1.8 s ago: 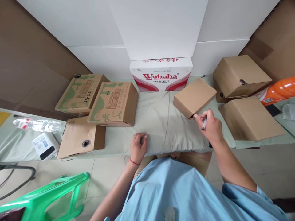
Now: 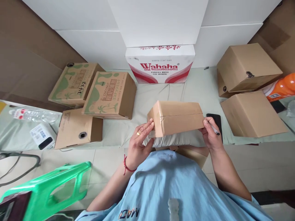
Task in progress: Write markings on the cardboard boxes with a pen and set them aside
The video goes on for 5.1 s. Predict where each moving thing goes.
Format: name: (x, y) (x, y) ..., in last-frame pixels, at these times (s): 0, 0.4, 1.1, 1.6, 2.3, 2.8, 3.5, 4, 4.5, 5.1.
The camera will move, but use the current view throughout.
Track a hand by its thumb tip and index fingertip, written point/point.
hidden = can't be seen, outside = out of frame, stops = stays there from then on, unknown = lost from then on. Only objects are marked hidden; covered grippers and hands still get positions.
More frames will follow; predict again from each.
small plain cardboard box: (176, 118) (168, 117) (175, 113) (174, 122) (155, 114) (155, 122) (169, 132) (165, 116) (159, 122) (148, 121)
black marker pen: (214, 129) (205, 116) hidden hidden (197, 117) stops
left hand: (153, 136)/(155, 123) (144, 132)/(145, 124) (155, 145)/(156, 126) (152, 135)/(152, 123) (129, 128)/(132, 129) (117, 127)/(127, 128) (143, 139)/(144, 132) (152, 145)/(149, 135) (142, 129)/(139, 123) (128, 130)/(128, 128)
right hand: (203, 121)/(203, 124) (201, 117)/(198, 113) (205, 116)/(200, 116) (205, 119)/(198, 119) (176, 150)/(172, 132) (181, 139)/(181, 119) (190, 132)/(188, 123) (195, 137)/(193, 124) (179, 132)/(178, 127) (162, 154)/(165, 127)

